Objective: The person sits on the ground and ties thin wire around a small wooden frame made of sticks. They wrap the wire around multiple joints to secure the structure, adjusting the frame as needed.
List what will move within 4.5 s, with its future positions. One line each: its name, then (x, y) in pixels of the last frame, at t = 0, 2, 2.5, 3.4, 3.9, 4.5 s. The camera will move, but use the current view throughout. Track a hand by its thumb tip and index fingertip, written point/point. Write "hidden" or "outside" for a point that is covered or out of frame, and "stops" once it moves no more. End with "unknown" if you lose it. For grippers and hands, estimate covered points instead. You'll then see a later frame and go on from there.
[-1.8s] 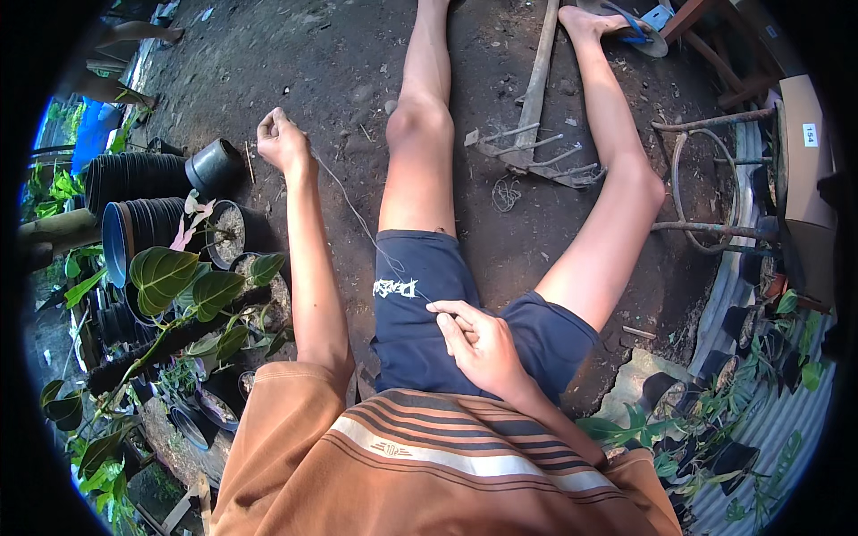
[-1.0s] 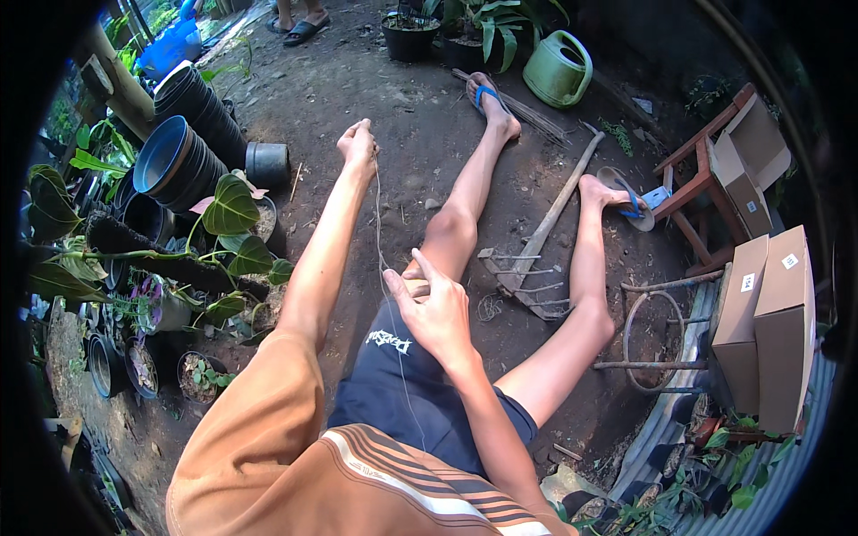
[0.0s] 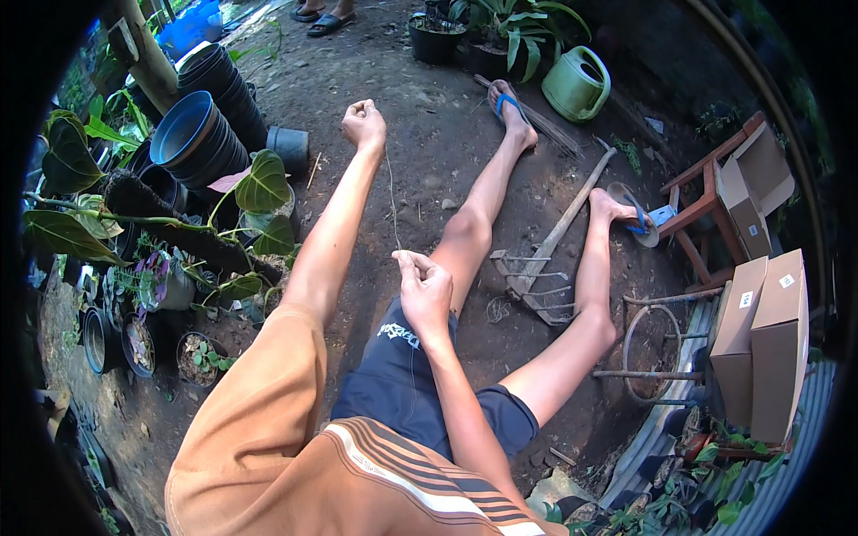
length of thin wire: (398, 247) (481, 233) (479, 232) (480, 238) (491, 247) (483, 244)
left hand: (369, 100)/(369, 105) (488, 245)/(493, 249) (484, 246)/(489, 251) (485, 251)/(491, 254) (497, 264)/(501, 262) (494, 262)/(497, 256)
right hand: (403, 254)/(398, 256) (496, 274)/(502, 263) (496, 268)/(499, 260) (493, 280)/(500, 264) (508, 287)/(517, 275) (509, 279)/(516, 271)

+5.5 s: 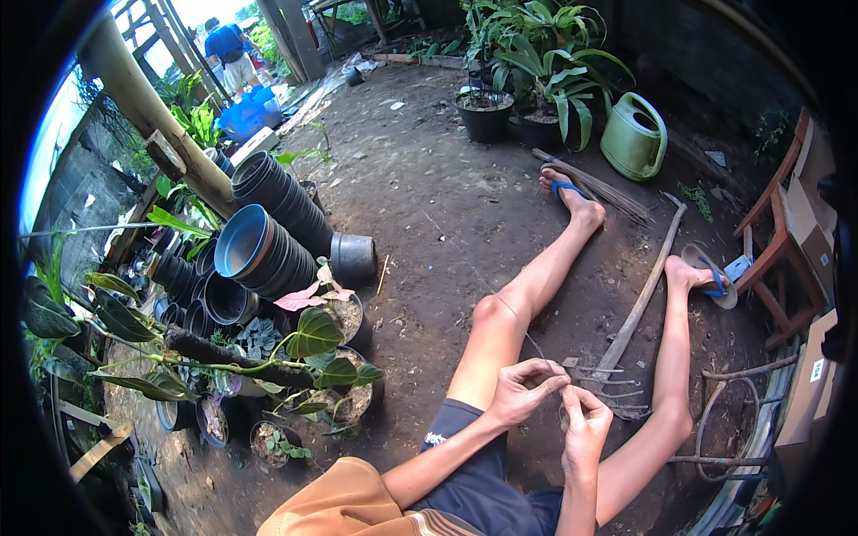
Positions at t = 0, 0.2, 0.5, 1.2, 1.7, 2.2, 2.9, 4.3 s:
length of thin wire: (539, 351) (540, 352) (533, 351) (534, 352) (537, 349) (537, 354) (549, 370) (536, 366)
left hand: (559, 384)/(557, 376) (560, 381)/(559, 372) (559, 379)/(555, 371) (550, 364)/(548, 354) (548, 363)/(549, 357) (546, 368)/(549, 360) (543, 366)/(548, 359) (543, 333)/(549, 342)
right hand: (566, 388)/(560, 390) (566, 387)/(566, 386) (566, 387)/(568, 384) (562, 384)/(569, 375) (566, 384)/(569, 374) (565, 383)/(557, 380) (556, 382)/(561, 377) (531, 386)/(523, 389)

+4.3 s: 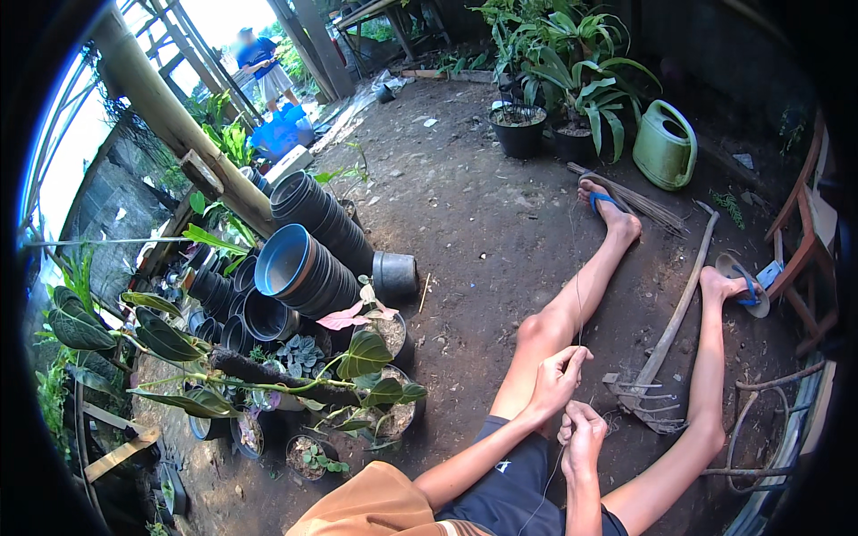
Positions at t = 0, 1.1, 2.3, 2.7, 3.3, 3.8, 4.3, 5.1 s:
length of thin wire: (576, 382) (563, 388) (668, 486) outside (683, 414) (672, 397) (688, 434) (715, 476)
wooden-handled rake with stick-like tines: (649, 371) (649, 371) (649, 371) (649, 371) (641, 383) (636, 372) (639, 329) (695, 359)
left hand: (584, 350)/(589, 358) (534, 267)/(549, 288) (729, 308)/(738, 319) (645, 451)/(637, 455) (627, 412)/(621, 418) (624, 393)/(631, 398) (634, 382)/(614, 369) (663, 432)/(639, 388)
right hand: (571, 402)/(563, 405) (565, 430)/(560, 448) (716, 364)/(716, 339) (811, 418)/(812, 407) (681, 427)/(683, 429) (673, 388)/(676, 395) (683, 400)/(669, 410) (710, 457)/(692, 463)

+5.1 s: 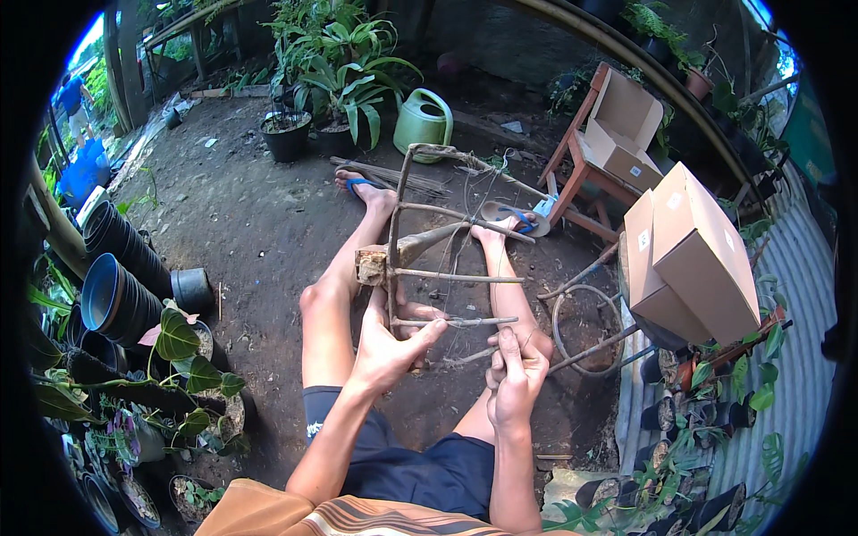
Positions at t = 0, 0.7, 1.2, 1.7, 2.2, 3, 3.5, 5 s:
length of thin wire: (526, 343) (510, 345) (453, 327) (360, 347) (457, 350) (516, 367) (454, 385) (606, 221)
wooden-handled rake with stick-like tines: (436, 252) (416, 239) (333, 262) (282, 302) (334, 259) (416, 263) (360, 284) (520, 116)
left hand: (442, 322)/(403, 296) (417, 321)/(382, 289) (353, 330)/(334, 296) (300, 346)/(300, 343) (360, 314)/(337, 306) (416, 307)/(391, 295) (360, 313)/(349, 319) (563, 251)/(570, 222)
right hand: (507, 329)/(493, 341) (486, 331)/(470, 344) (413, 320)/(406, 328) (340, 351)/(340, 354) (423, 335)/(411, 343) (490, 341)/(471, 351) (424, 362)/(409, 366) (597, 192)/(570, 183)

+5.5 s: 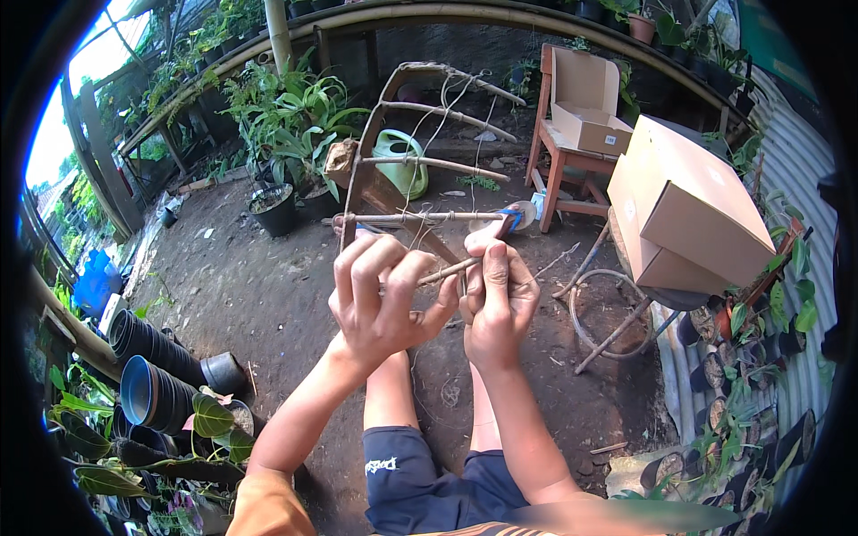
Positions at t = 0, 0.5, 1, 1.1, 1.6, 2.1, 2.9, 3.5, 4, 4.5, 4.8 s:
length of thin wire: (543, 268) (551, 304) (543, 337) (540, 344) (525, 359) (500, 388) (495, 404) (496, 412) (490, 411) stops
wooden-handled rake with stick-like tines: (416, 172) (450, 176) (480, 183) (486, 187) (478, 201) (477, 222) (475, 237) (466, 242) (461, 245) (469, 251) (478, 253)
left hand: (446, 272)/(423, 250) (463, 301)/(438, 209) (470, 256)/(450, 223) (463, 260)/(449, 231) (431, 277)/(424, 237) (445, 309)/(429, 269) (426, 316)/(420, 285) (423, 323)/(421, 293) (421, 321)/(416, 292) (422, 304)/(420, 291) (419, 318)/(429, 290)
right hand: (497, 246)/(466, 253) (525, 270)/(493, 276) (516, 298)/(485, 297) (514, 308)/(479, 307) (494, 319)/(461, 318) (460, 350)/(435, 338) (450, 364)/(427, 359) (446, 363)/(427, 357) (443, 369)/(425, 363) (434, 378)/(418, 374) (446, 379)/(423, 369)

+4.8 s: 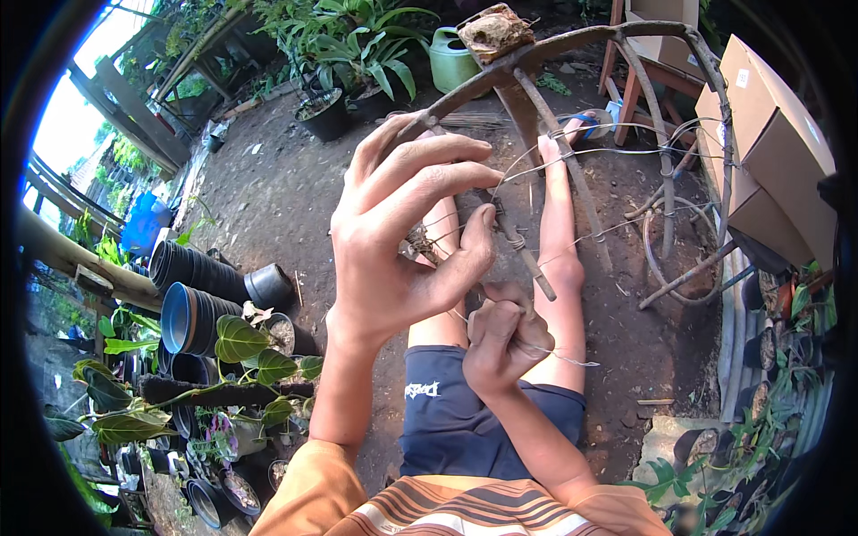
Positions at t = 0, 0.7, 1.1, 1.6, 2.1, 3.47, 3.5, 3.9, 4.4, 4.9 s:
length of thin wire: (547, 351) (552, 346) (524, 357) (545, 349) (573, 345) (624, 241) (623, 244) (541, 305) (639, 231) (638, 232)
wooden-handled rake with stick-like tines: (556, 139) (528, 130) (488, 152) (505, 133) (538, 109) (536, 91) (533, 89) (567, 99) (523, 89) (474, 92)
left hand: (474, 218)/(489, 180) (452, 220)/(460, 174) (431, 212)/(425, 189) (442, 211)/(420, 191) (476, 224)/(471, 201) (511, 267)/(497, 239) (510, 266)/(497, 239) (518, 282)/(506, 255) (530, 266)/(530, 236) (533, 242)/(519, 231)
right hand: (503, 301)/(476, 285) (486, 292)/(474, 286) (459, 298)/(445, 290) (491, 292)/(466, 283) (543, 286)/(507, 274) (615, 256)/(527, 191) (611, 258)/(529, 194) (632, 251)/(563, 198) (592, 201)/(550, 196) (593, 197)/(576, 219)

